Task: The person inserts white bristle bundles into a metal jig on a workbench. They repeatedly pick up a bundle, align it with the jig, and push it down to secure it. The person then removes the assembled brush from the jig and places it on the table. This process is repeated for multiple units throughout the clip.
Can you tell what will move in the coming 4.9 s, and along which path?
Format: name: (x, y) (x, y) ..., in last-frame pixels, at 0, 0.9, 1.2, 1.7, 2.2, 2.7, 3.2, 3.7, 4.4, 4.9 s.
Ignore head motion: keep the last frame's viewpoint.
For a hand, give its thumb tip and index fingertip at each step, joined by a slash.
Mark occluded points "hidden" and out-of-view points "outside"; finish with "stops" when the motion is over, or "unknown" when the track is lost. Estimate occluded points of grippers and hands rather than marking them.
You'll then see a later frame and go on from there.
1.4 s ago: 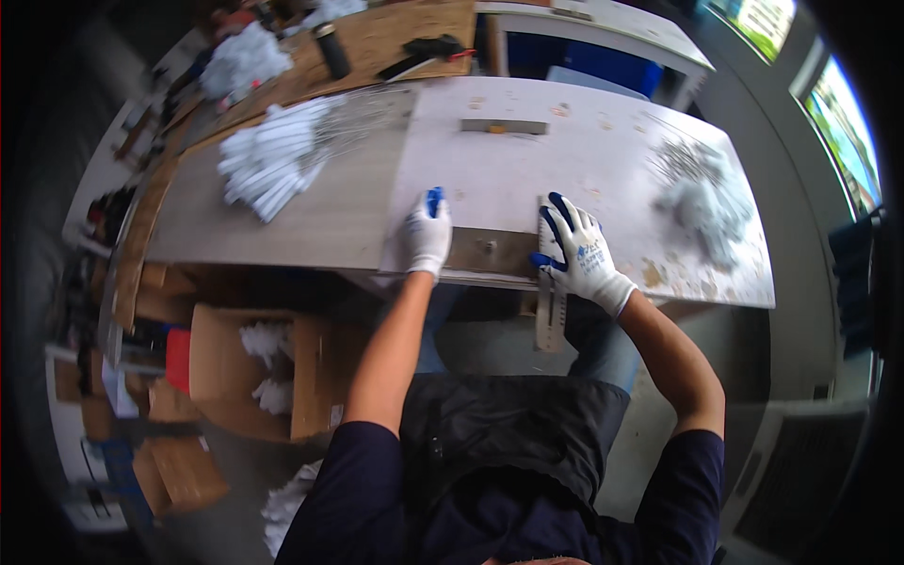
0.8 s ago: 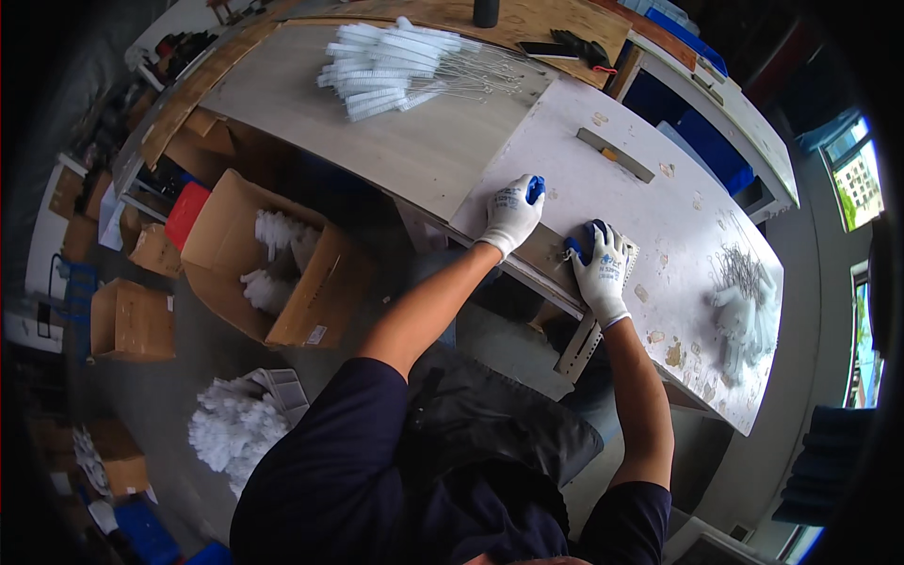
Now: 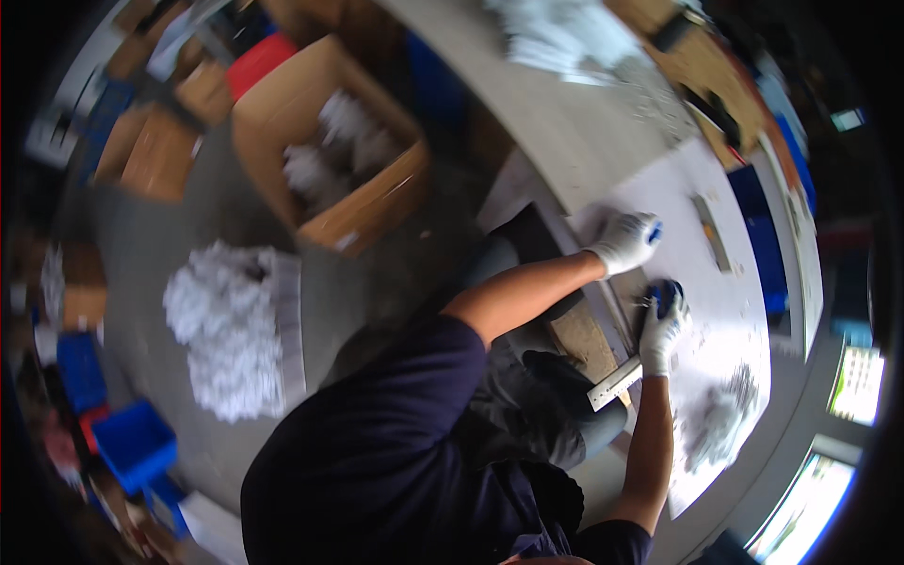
red plastic stool: hidden hidden hidden (470, 355) (490, 340) hidden hidden hidden hidden hidden
left hand: (659, 235)/(654, 231) (486, 362)/(485, 353) (470, 377)/(468, 371) (462, 388)/(460, 383) (483, 369)/(482, 363) (530, 329)/(534, 315) (544, 347)/(542, 338) (554, 343)/(557, 330) (566, 357)/(573, 345) (646, 260)/(672, 239)
right hand: (654, 300)/(674, 285) (645, 296)/(668, 287) (645, 302)/(669, 292) (636, 308)/(663, 292) (635, 309)/(660, 291) (637, 295)/(658, 282) (641, 296)/(658, 287) stops

